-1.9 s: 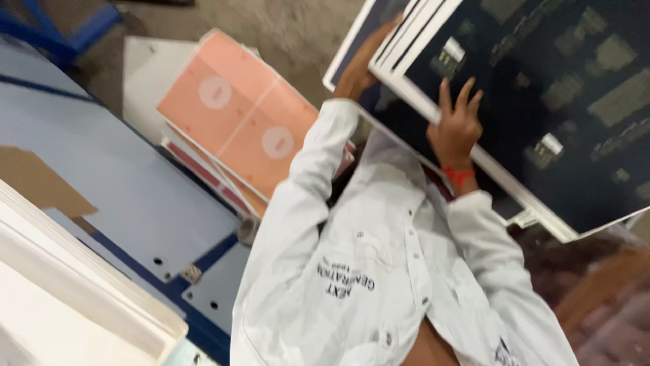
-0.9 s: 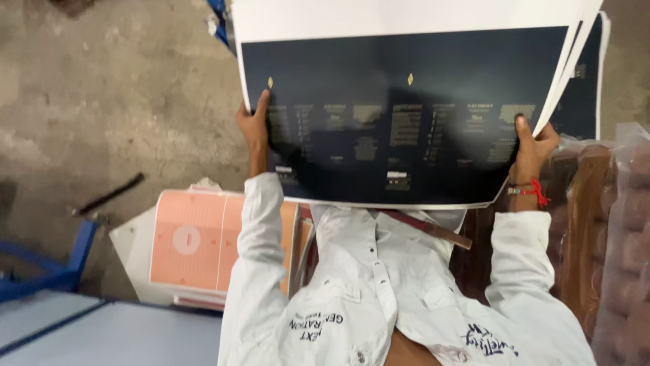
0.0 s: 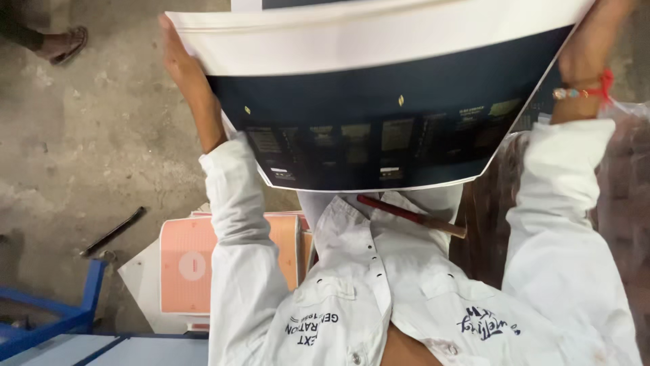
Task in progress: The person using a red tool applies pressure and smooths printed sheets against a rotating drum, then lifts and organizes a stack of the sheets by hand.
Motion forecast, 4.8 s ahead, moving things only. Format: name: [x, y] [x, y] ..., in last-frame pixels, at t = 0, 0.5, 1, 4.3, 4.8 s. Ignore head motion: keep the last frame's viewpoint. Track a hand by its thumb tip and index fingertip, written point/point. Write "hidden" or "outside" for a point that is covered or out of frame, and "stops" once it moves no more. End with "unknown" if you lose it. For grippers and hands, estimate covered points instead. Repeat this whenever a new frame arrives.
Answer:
stack of dark printed sheets: [376, 102] [382, 119] [387, 124] [374, 100] [382, 75]
left hand: [174, 42]/[166, 24] [158, 74]/[176, 73] [207, 116]/[212, 96] [377, 168]/[383, 168] [400, 197]/[394, 189]
right hand: outside [620, 0]/[599, 2] [534, 106]/[538, 79] unknown

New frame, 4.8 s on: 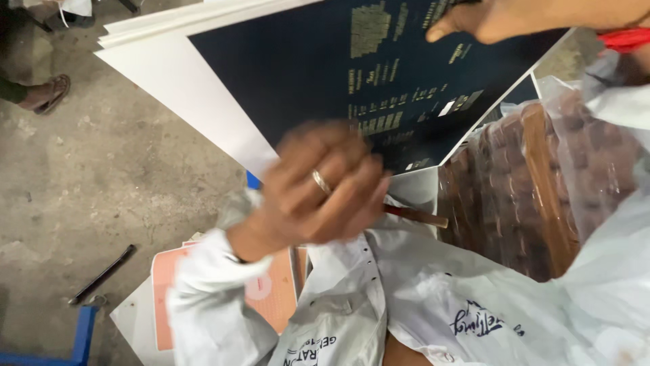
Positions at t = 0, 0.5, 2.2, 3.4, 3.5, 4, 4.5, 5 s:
stack of dark printed sheets: [345, 76] [394, 127] [273, 87] [376, 151] [371, 144] [360, 129] [362, 144] [365, 110]
left hand: [369, 177]/[361, 167] [379, 128]/[354, 62] unknown
right hand: [464, 31]/[441, 19] [649, 77]/outside [464, 118]/[450, 108] [544, 132]/[520, 105] [514, 127]/[510, 105] [458, 148]/[461, 137] [461, 158]/[467, 150] [462, 151]/[468, 143]

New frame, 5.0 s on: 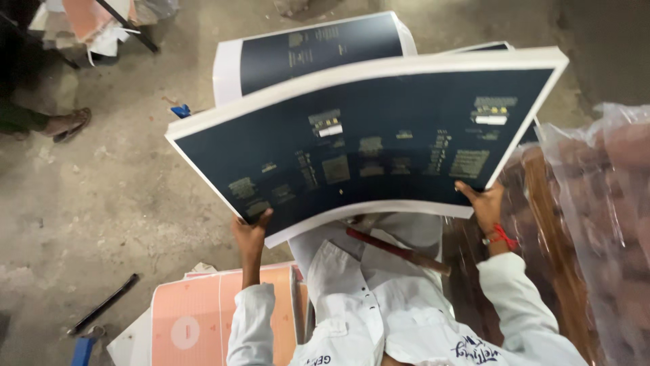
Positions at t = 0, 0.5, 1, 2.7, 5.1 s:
stack of dark printed sheets: [361, 142] [370, 161] [379, 132] [475, 130] [456, 165]
long red tool with wooden handle: [398, 251] [398, 251] [398, 251] [398, 251] [422, 210]
large roll of dark printed sheets: [310, 51] [310, 51] [310, 51] [310, 51] [382, 96]
left hand: [271, 210]/[259, 204] [275, 223]/[267, 215] [278, 193]/[267, 185] [251, 68]/[245, 56] [272, 105]/[263, 96]
right hand: [454, 182]/[461, 175] [454, 194]/[461, 183] [458, 192]/[469, 185] [459, 160]/[453, 177] [394, 274]/[403, 273]

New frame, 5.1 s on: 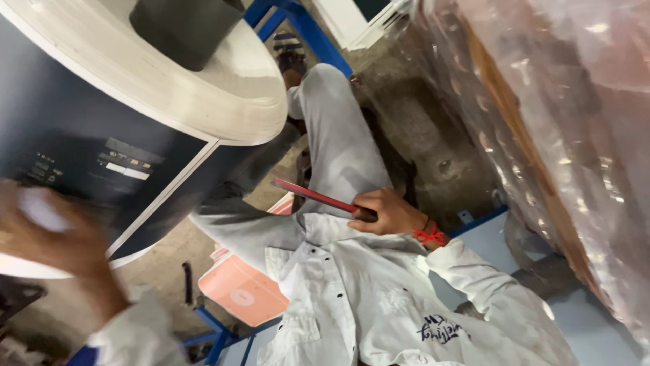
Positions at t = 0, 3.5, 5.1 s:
long red tool with wooden handle: [325, 199] [226, 104] [233, 142]
large roll of dark printed sheets: [122, 122] [155, 120] [136, 125]
left hand: [44, 194]/[19, 188] outside outside
right hand: [351, 227]/[362, 214] [232, 103]/[228, 109] [249, 145]/[248, 148]

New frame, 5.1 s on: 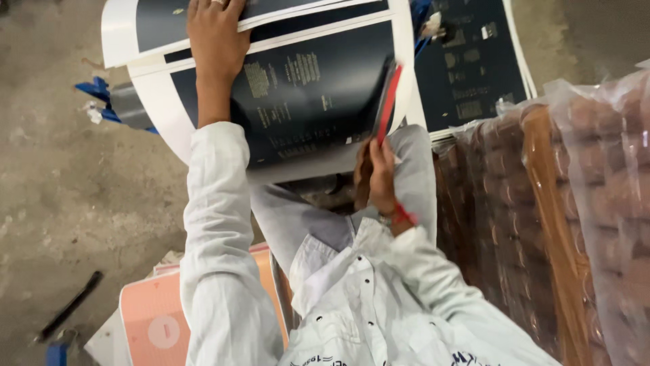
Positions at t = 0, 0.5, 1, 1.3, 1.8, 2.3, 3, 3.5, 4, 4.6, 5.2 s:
long red tool with wooden handle: [380, 127] [326, 148] [374, 116] [367, 117] [365, 120] [336, 123] [390, 94] [346, 113] [341, 118] [391, 97] [331, 142]
large roll of dark printed sheets: [284, 97] [291, 117] [288, 99] [282, 109] [286, 110] [286, 79] [286, 91] [280, 93] [281, 85] [284, 86] [287, 107]
thin bunch of dark printed sheets: [239, 15] [253, 68] [243, 24] [262, 51] [258, 52] outside [257, 23] [255, 26] [250, 4] [243, 7] [254, 47]
left hand: [242, 22]/[243, 2] [281, 107]/[260, 55] [249, 26]/outside [254, 72]/[260, 29] [263, 86]/[260, 41] [230, 4]/outside [241, 56]/[247, 7] [252, 54]/[256, 10] [235, 36]/outside [231, 34]/outside [258, 105]/[245, 65]
right hand: [375, 141]/[366, 145] [324, 142]/[319, 147] [367, 122]/[359, 126] [363, 112]/[354, 116] [359, 106]/[351, 115] [336, 135]/[333, 141] [382, 93]/[376, 101] [339, 105]/[332, 113] [336, 126]/[335, 134] [385, 99]/[379, 106] [323, 136]/[321, 144]

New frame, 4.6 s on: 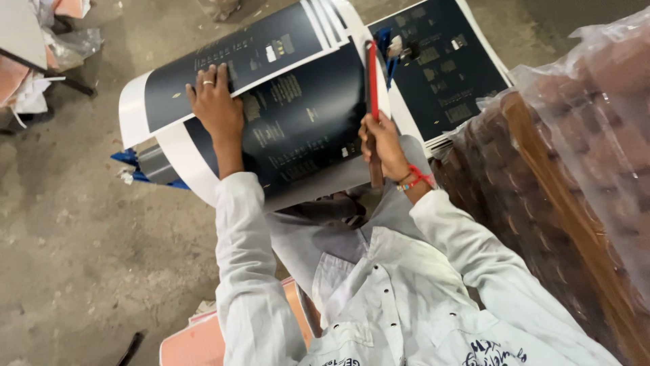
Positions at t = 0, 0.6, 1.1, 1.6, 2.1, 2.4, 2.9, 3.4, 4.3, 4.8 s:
long red tool with wooden handle: [374, 112] [330, 162] [325, 130] [366, 108] [356, 124] [339, 146] [330, 141] [367, 112] [350, 131] [370, 108]
large roll of dark printed sheets: [279, 122] [285, 140] [279, 119] [277, 114] [277, 132] [283, 146] [283, 133] [278, 127] [275, 115] [275, 127]
thin bunch of dark printed sheets: [236, 66] [250, 96] [250, 61] [238, 46] [249, 84] [253, 104] [252, 77] [254, 72] [236, 54] [246, 75]
left hand: [229, 89]/[222, 55] [261, 143]/[244, 112] [253, 87]/[238, 56] [245, 55]/[230, 34] [261, 123]/[246, 89] [270, 153]/[258, 121] [247, 107]/[237, 68] [257, 102]/[241, 66] [236, 73]/[227, 46] [244, 103]/[231, 69]
right hand: [369, 115]/[365, 122] [321, 158]/[321, 166] [321, 134]/[320, 144] [361, 111]/[356, 121] [350, 123]/[344, 131] [334, 133]/[330, 142] [327, 146]/[325, 152] [358, 113]/[353, 120] [346, 135]/[345, 143] [365, 108]/[361, 116]

